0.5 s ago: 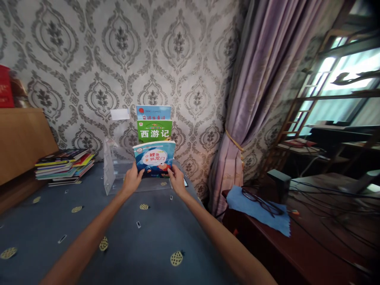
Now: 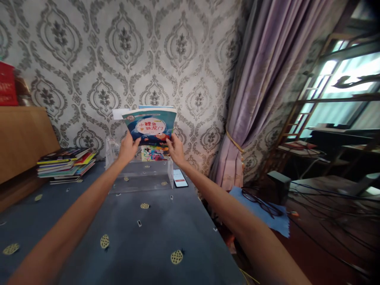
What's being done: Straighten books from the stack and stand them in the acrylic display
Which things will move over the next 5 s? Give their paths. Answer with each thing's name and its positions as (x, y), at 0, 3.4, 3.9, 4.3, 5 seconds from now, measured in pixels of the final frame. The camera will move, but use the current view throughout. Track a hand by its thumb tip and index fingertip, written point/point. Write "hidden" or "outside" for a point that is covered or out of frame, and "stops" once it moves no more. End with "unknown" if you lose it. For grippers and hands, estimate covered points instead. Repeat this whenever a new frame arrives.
blue picture book with an orange carp: (151, 128) (156, 135) (158, 135) stops
left hand: (139, 139)/(135, 130) (145, 144)/(142, 139) (146, 143)/(141, 138) (146, 144)/(141, 139) (146, 145)/(141, 142)
right hand: (166, 139)/(165, 139) (170, 144)/(168, 143) (171, 145)/(170, 142) (171, 146)/(169, 143) (172, 147)/(170, 147)

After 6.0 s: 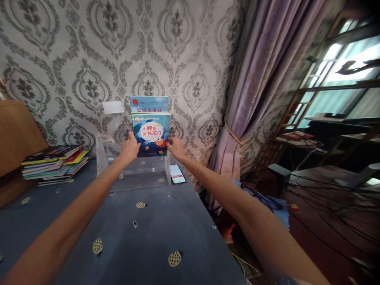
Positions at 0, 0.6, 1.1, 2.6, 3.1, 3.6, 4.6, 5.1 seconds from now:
left hand: (139, 143)/(134, 135) (138, 143)/(133, 133) (137, 142)/(134, 138) (134, 143)/(135, 143) (133, 145)/(134, 144) (132, 146)/(134, 143) (129, 153)/(132, 147) (115, 203)/(120, 204)
right hand: (168, 143)/(165, 145) (168, 141)/(165, 139) (168, 142)/(166, 141) (168, 146)/(165, 142) (167, 148)/(165, 141) (167, 148)/(165, 141) (160, 166)/(156, 158) (128, 222)/(120, 224)

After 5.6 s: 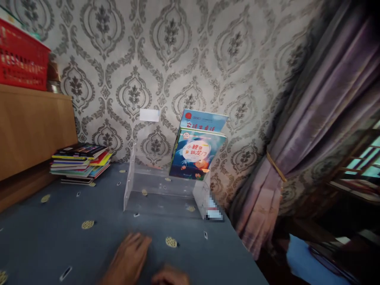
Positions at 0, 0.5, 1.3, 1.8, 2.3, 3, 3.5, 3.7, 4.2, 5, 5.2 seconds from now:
black book with colorful cover pictures: (80, 150) (80, 150) (80, 150) (80, 150) (80, 150) (80, 150) (83, 149) (83, 149) (82, 151) (76, 158) (74, 172)
left hand: (138, 247)/(150, 242) (138, 241)/(146, 235) (181, 145)/(176, 130) (182, 146)/(179, 129) (180, 149)/(177, 132) (98, 172)/(100, 165) (100, 156)/(95, 149) (97, 157)/(91, 152) (84, 158)/(85, 157) (80, 175)/(85, 161) (72, 193)/(83, 176)

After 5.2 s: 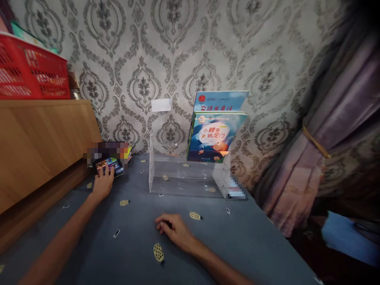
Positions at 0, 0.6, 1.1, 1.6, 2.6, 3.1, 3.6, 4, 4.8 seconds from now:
black book with colorful cover pictures: (107, 165) (116, 198) (116, 199) (119, 224) (194, 260) (199, 255) (202, 260) stops
left hand: (108, 182)/(113, 168) (115, 214)/(123, 202) (118, 186)/(119, 181) (122, 200)/(124, 191) (182, 218)/(182, 205) (180, 215)/(182, 205) stops
right hand: (161, 224)/(153, 224) (161, 224)/(153, 224) (161, 225)/(151, 224) (161, 225)/(152, 223) (189, 222)/(182, 216) (190, 220)/(185, 212) (189, 220)/(185, 210) stops

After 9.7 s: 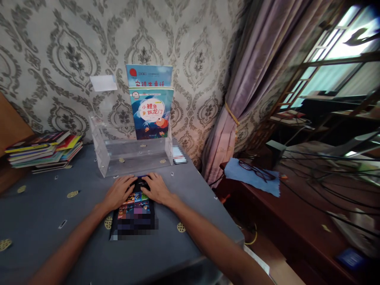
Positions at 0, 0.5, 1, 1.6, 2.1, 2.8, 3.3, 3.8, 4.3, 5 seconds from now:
left hand: (133, 185)/(138, 179) (128, 178)/(134, 176) (124, 180)/(133, 178) (127, 180)/(132, 178) (127, 180)/(132, 178) (125, 180)/(124, 180) (125, 181)/(126, 180) (126, 181)/(131, 180) (128, 182)/(132, 178) (122, 181)/(130, 180)
right hand: (141, 188)/(142, 180) (148, 181)/(148, 179) (139, 190)/(136, 185) (147, 182)/(145, 181) (146, 184)/(144, 183) (139, 182)/(137, 180) (142, 182)/(138, 180) stops

